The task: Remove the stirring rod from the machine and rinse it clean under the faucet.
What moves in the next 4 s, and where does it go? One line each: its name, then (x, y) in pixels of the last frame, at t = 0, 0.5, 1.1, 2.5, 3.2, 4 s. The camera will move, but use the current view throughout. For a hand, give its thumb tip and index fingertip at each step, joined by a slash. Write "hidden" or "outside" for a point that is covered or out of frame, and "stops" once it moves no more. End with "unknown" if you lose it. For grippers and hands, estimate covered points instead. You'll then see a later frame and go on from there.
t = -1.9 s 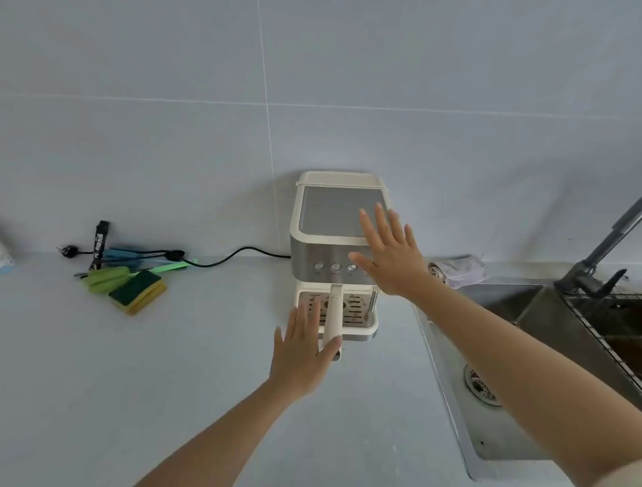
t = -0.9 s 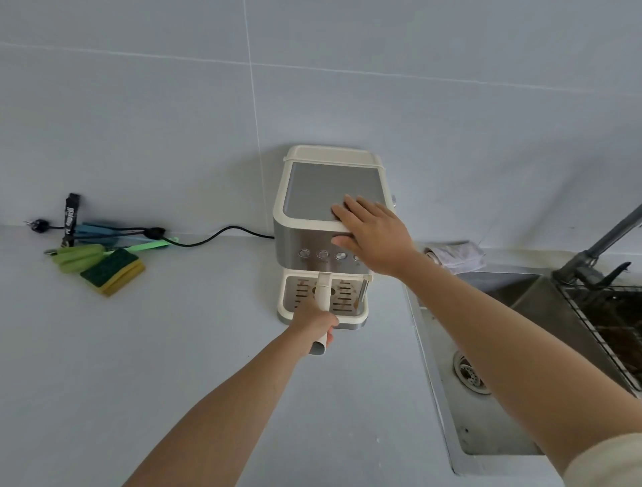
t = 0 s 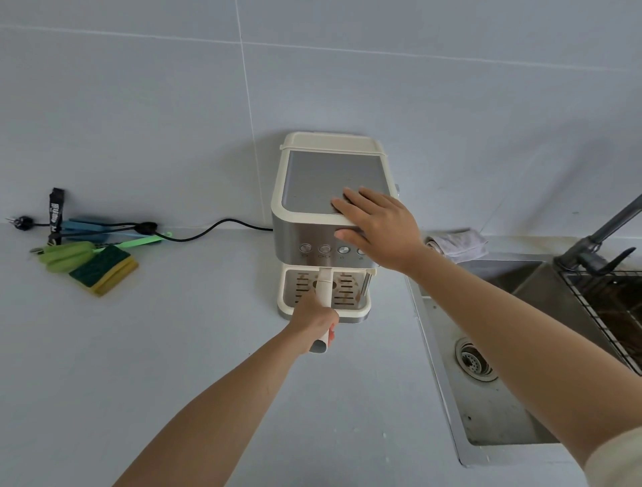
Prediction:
metal portafilter with cream handle (stirring rod): (323, 292) (316, 289) (280, 280) (283, 296) (297, 356) (388, 353)
left hand: (328, 323)/(327, 303) (317, 322)/(314, 304) (273, 303)/(283, 290) (258, 324)/(267, 312) (284, 395)/(285, 379) (377, 389)/(379, 374)
right hand: (337, 228)/(340, 205) (336, 227)/(340, 205) (336, 226)/(339, 206) (336, 226)/(340, 208) (339, 228)/(342, 200) (462, 287)/(493, 255)

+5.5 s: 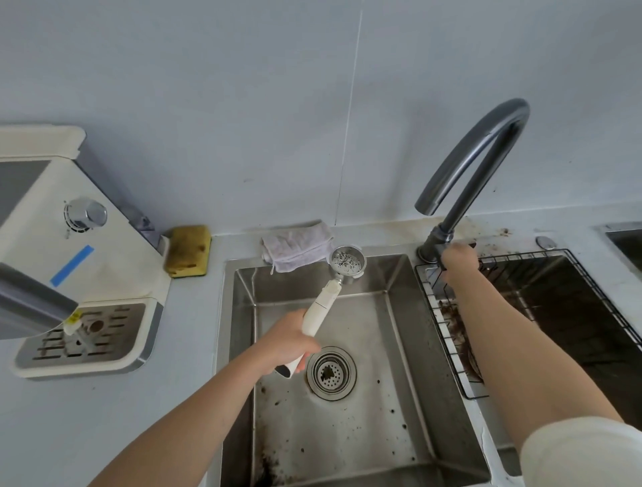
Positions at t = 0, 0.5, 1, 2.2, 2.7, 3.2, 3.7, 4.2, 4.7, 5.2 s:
metal portafilter with cream handle (stirring rod): (319, 309) (331, 310) (338, 309) (369, 321) (367, 304) (360, 311) (345, 308) (342, 305) (364, 315) (371, 318)
left hand: (315, 348)/(318, 326) (321, 351)/(324, 333) (328, 350)/(332, 329) (372, 356)/(375, 335) (372, 334)/(369, 311) (359, 338)/(358, 326) (337, 340)/(328, 322) (326, 336)/(322, 320) (369, 340)/(364, 328) (383, 343)/(370, 330)
right hand: (445, 251)/(445, 258) (447, 256)/(439, 257) (451, 256)/(442, 254) (366, 315)/(365, 308) (364, 299)/(362, 291) (354, 305)/(352, 300) (341, 309)/(331, 304) (337, 308)/(327, 302) (361, 306)/(355, 308) (367, 308)/(363, 311)

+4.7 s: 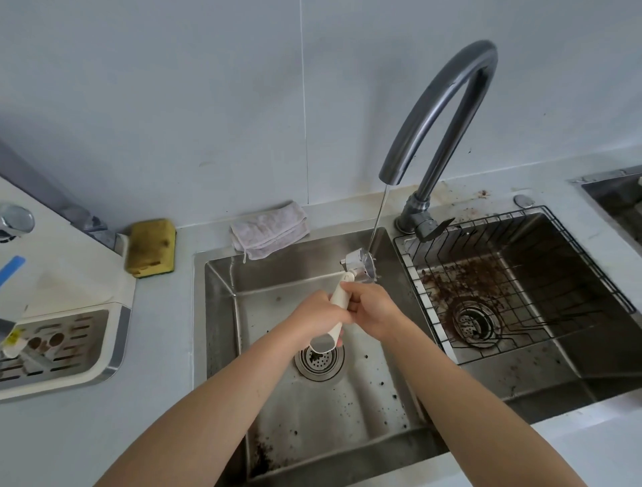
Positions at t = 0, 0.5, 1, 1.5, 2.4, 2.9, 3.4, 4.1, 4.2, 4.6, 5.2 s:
metal portafilter with cream handle (stirring rod): (342, 295) (350, 298) (349, 313) (352, 296) (352, 315) (356, 317) (337, 302) (333, 287) (338, 282) (348, 278) (361, 257)
left hand: (349, 321)/(342, 309) (363, 322)/(349, 311) (359, 342)/(358, 335) (356, 331)/(351, 317) (362, 345)/(361, 338) (364, 348)/(367, 340) (342, 337)/(327, 318) (316, 315)/(312, 293) (323, 310)/(320, 286) (339, 307)/(330, 286) (359, 289)/(357, 262)
right hand: (339, 287)/(333, 289) (345, 288)/(341, 292) (338, 299)/(348, 293) (342, 292)/(356, 278) (341, 302)/(355, 294) (345, 303)/(362, 297) (335, 299)/(329, 297) (328, 282)/(318, 282) (335, 276)/(325, 276) (343, 274)/(333, 275) (348, 249)/(358, 244)

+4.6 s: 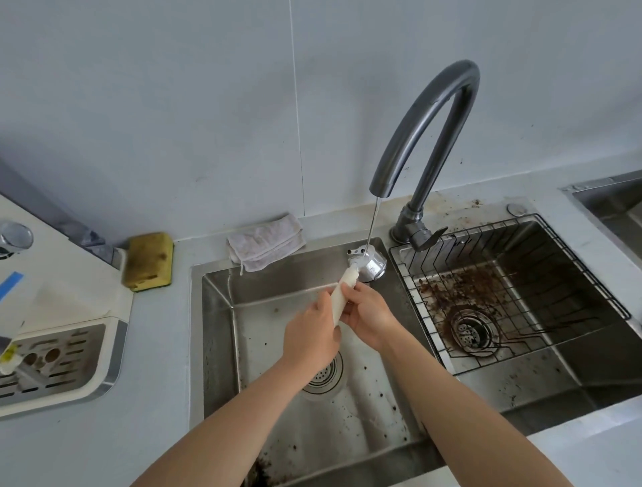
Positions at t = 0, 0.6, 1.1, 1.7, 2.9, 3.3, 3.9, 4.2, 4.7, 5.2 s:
metal portafilter with cream handle (stirring rod): (344, 288) (356, 267) (375, 243) (370, 227) (340, 322) (334, 320) (335, 306) stops
left hand: (335, 318)/(326, 297) (354, 299)/(352, 273) (365, 278)/(367, 255) (379, 248)/(376, 243) (339, 335)/(353, 332) (340, 346)/(339, 338) (337, 340)/(337, 323) (335, 340)/(337, 325) (338, 341)/(338, 326) (335, 342)/(335, 331)
right hand: (339, 284)/(328, 286) (343, 260)/(353, 254) (358, 236)/(374, 233) (355, 210)/(379, 205) (336, 297)/(343, 297) (330, 302)/(330, 299) (380, 276)/(377, 276) (416, 240)/(436, 229) (398, 223)/(418, 220) (357, 270)/(380, 263)

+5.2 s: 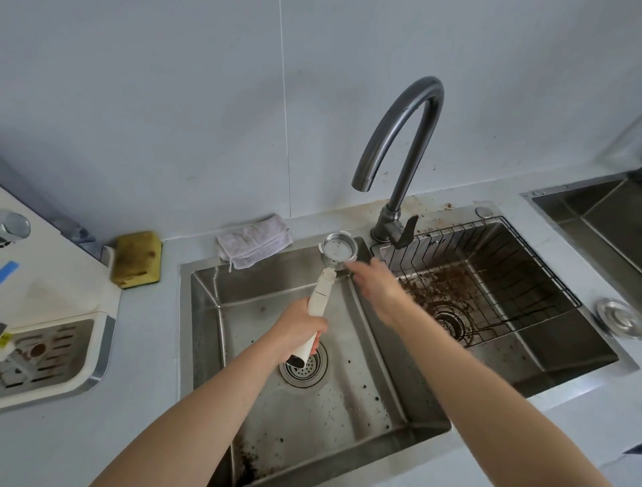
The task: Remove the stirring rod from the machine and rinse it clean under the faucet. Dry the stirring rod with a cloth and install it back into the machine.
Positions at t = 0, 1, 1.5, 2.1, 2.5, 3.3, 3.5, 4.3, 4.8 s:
metal portafilter with cream handle (stirring rod): (319, 297) (260, 313) (259, 307) (269, 312) (271, 309) (224, 297) (218, 289) (218, 287) (235, 294)
pale lilac cloth: (254, 242) (254, 242) (254, 242) (254, 242) (254, 242) (254, 242) (254, 242) (269, 234) (284, 238)
left hand: (321, 330)/(321, 319) (270, 332)/(262, 335) (245, 338)/(241, 315) (247, 339)/(249, 312) (250, 338)/(249, 309) (241, 313)/(240, 311) (233, 310)/(235, 304) (225, 301)/(234, 302) (257, 320)/(254, 313)
right hand: (342, 263)/(362, 258) (258, 313)/(252, 312) (254, 306)/(243, 306) (263, 310)/(252, 308) (266, 307)/(256, 305) (266, 248)/(274, 254) (270, 228)/(288, 230) (274, 227)/(276, 225) (294, 218)/(290, 216)

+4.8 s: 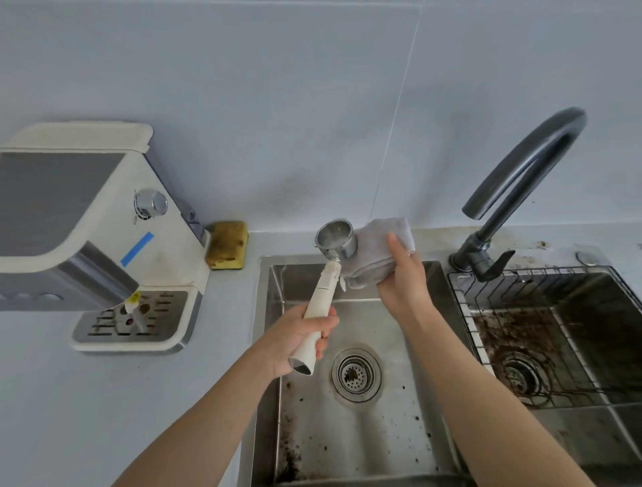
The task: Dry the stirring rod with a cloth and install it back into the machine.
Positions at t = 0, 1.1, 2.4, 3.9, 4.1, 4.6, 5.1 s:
metal portafilter with cream handle (stirring rod): (322, 296) (329, 314) (332, 340) (320, 317) (320, 317) (324, 316) (327, 322)
pale lilac cloth: (375, 251) (359, 271) (379, 316) (364, 270) (373, 265) (373, 282) (385, 297)
left hand: (340, 327)/(336, 318) (340, 356)/(334, 338) (312, 380)/(318, 355) (325, 350)/(322, 336) (325, 350)/(321, 334) (328, 352)/(326, 336) (331, 356)/(327, 342)
right hand: (387, 233)/(379, 229) (371, 242)/(360, 243) (353, 318)/(355, 307) (354, 272)/(376, 249) (366, 254)/(371, 239) (356, 267)/(353, 257) (352, 270)/(355, 268)

